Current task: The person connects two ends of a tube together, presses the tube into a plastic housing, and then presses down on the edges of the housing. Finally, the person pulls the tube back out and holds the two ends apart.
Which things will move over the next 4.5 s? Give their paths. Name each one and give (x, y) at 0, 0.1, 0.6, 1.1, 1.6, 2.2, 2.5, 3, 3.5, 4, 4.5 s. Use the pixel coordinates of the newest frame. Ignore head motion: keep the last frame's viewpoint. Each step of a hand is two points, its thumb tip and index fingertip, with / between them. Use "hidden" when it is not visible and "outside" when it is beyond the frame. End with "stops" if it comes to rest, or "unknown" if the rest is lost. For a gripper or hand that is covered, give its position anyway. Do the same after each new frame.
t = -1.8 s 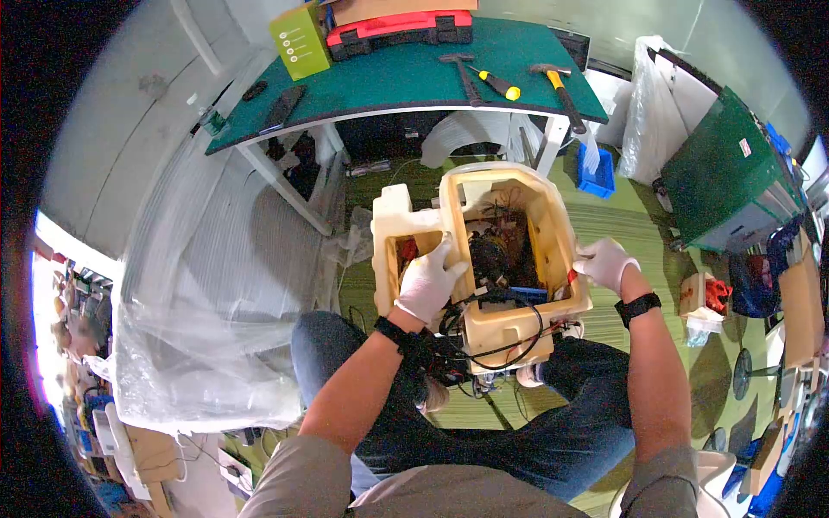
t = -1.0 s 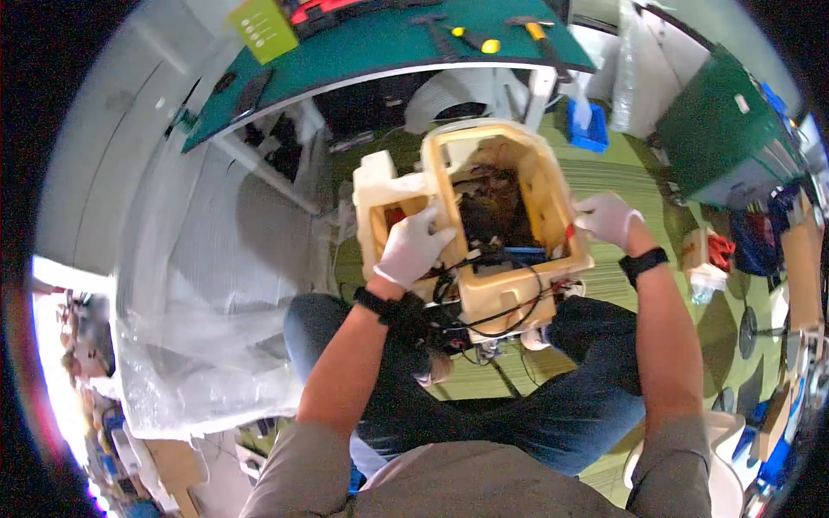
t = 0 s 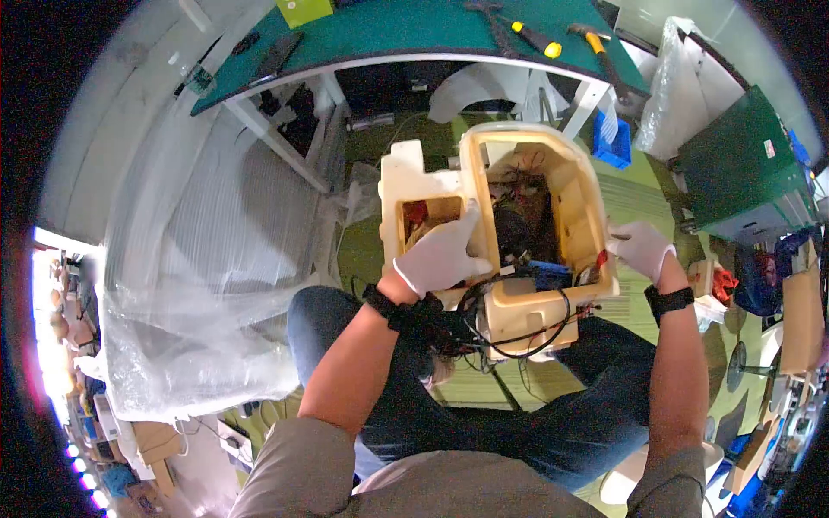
translucent white flexible tube: (528, 127) (527, 126) (532, 127) (535, 127) (536, 126) (532, 111) (522, 114) (514, 98) (532, 132) (522, 148) (505, 168)
left hand: (483, 266)/(471, 202) (485, 266)/(470, 201) (485, 267)/(470, 203) (487, 265)/(468, 204) (490, 256)/(467, 201) (479, 241)/(457, 194) (468, 228)/(472, 216) (462, 228)/(465, 214) (485, 257)/(496, 227) (502, 274)/(503, 247) (502, 275)/(502, 242)
right hand: (609, 246)/(609, 241) (609, 246)/(609, 240) (607, 245)/(611, 243) (607, 243)/(612, 244) (606, 237)/(611, 239) (608, 217)/(617, 213) (608, 193)/(614, 173) (593, 228)/(586, 203) (573, 262)/(565, 215) (555, 265)/(560, 233) (550, 268)/(553, 245)

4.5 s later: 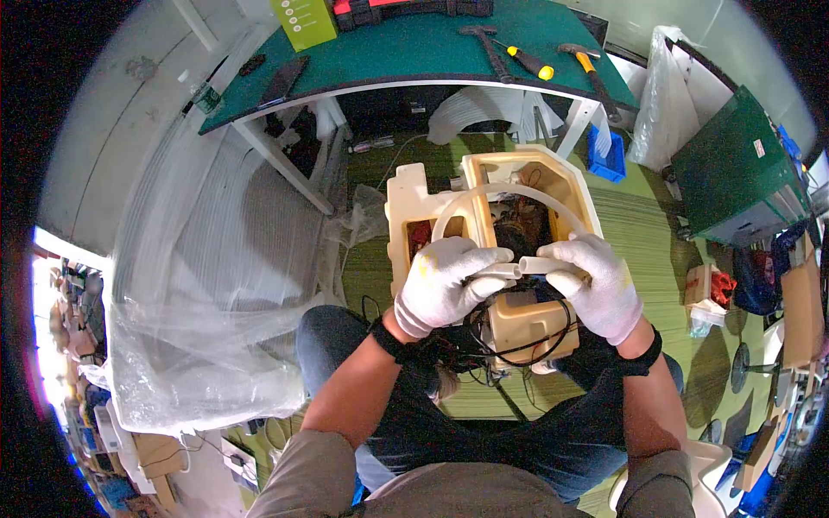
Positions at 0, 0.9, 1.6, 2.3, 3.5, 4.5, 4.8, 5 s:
left hand: (505, 285)/(504, 255) (501, 286)/(502, 255) (496, 292)/(496, 265) (497, 288)/(497, 265) (496, 298)/(495, 267) stops
right hand: (548, 278)/(550, 256) (543, 284)/(539, 261) (545, 286)/(543, 267) (552, 282)/(550, 264) (540, 287)/(540, 272) stops

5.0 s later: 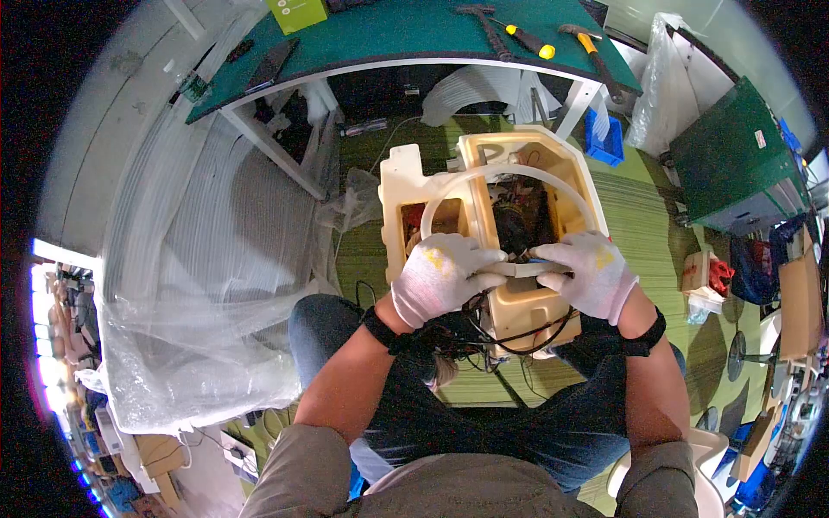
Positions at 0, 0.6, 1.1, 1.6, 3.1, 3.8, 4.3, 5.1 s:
left hand: (500, 284)/(497, 257) (504, 273)/(501, 245) (500, 265)/(499, 240) (498, 273)/(497, 247) (499, 274)/(499, 251) stops

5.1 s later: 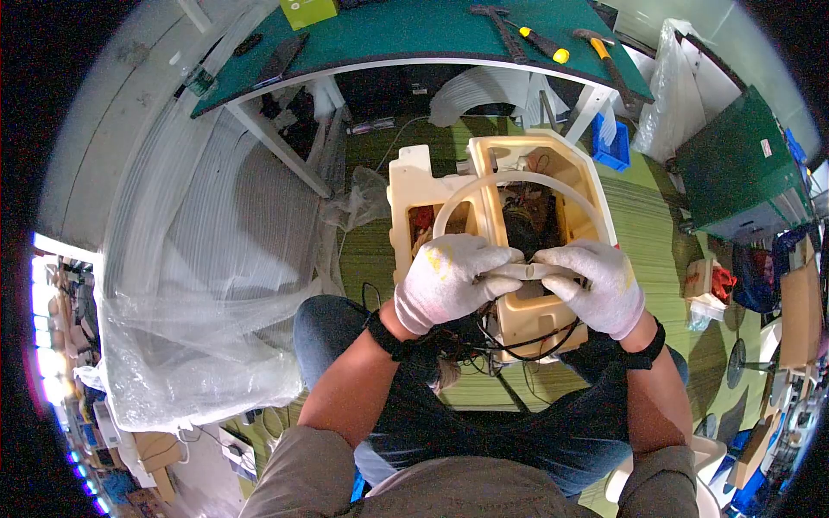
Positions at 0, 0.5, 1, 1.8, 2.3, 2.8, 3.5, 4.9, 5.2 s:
left hand: (514, 287)/(511, 257) (512, 289)/(509, 257) (517, 293)/(499, 261) (515, 292)/(499, 260) (515, 291)/(501, 262) (514, 294)/(499, 266) stops

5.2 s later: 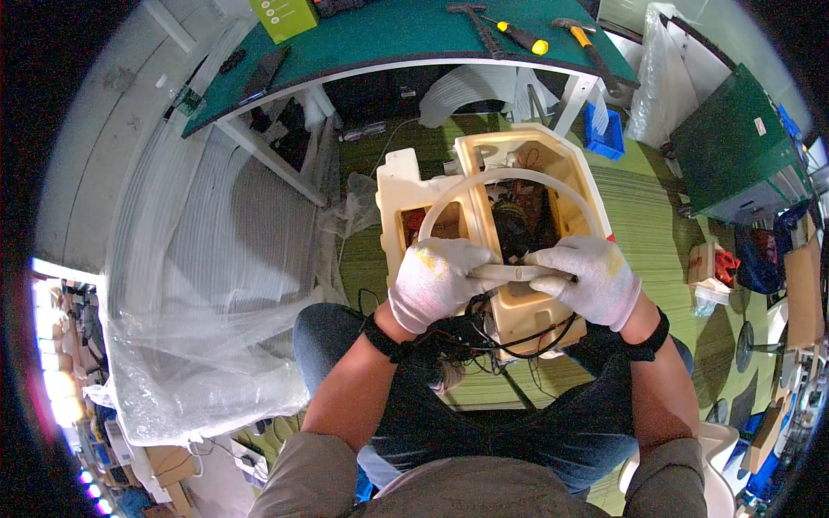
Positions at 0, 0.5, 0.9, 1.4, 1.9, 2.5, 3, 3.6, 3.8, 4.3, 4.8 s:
translucent white flexible tube: (506, 172) (506, 173) (507, 174) (507, 174) (507, 173) (516, 173) (559, 183) (568, 184) (560, 175) (558, 170) (566, 166)
left hand: (501, 282)/(484, 269) (498, 281)/(488, 264) (498, 282)/(487, 265) (502, 282)/(486, 266) (503, 282)/(485, 267) (508, 292)/(490, 259) (508, 279)/(518, 239) (519, 281)/(542, 243) (513, 279)/(529, 240) (517, 276)/(521, 248) (519, 279)/(518, 244)

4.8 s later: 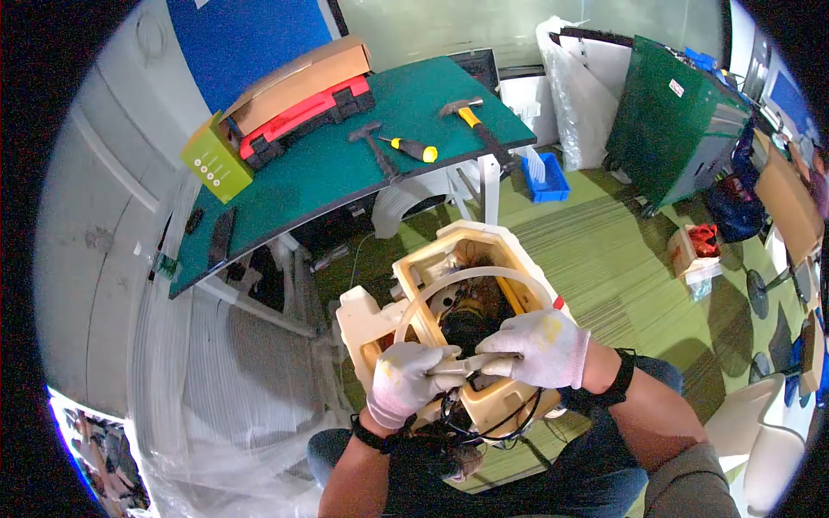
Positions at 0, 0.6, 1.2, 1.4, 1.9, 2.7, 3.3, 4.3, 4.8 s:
translucent white flexible tube: (471, 272) (447, 306) (441, 298) (441, 298) (429, 308) (424, 310) (428, 307) (419, 285) (418, 279)
left hand: (464, 382)/(454, 353) (454, 397)/(437, 360) (447, 386)/(433, 371) (449, 386)/(433, 370) (443, 383)/(433, 381) (422, 377)/(411, 368) (390, 364)/(390, 355) (384, 379)/(371, 361) (384, 384)/(371, 359)
right hand: (487, 371)/(489, 357) (475, 386)/(470, 368) (477, 380)/(476, 369) (477, 378)/(475, 364) (477, 383)/(473, 368) (480, 363)/(474, 348) (524, 320)/(519, 304) (544, 286)/(536, 287) (543, 278)/(547, 256)

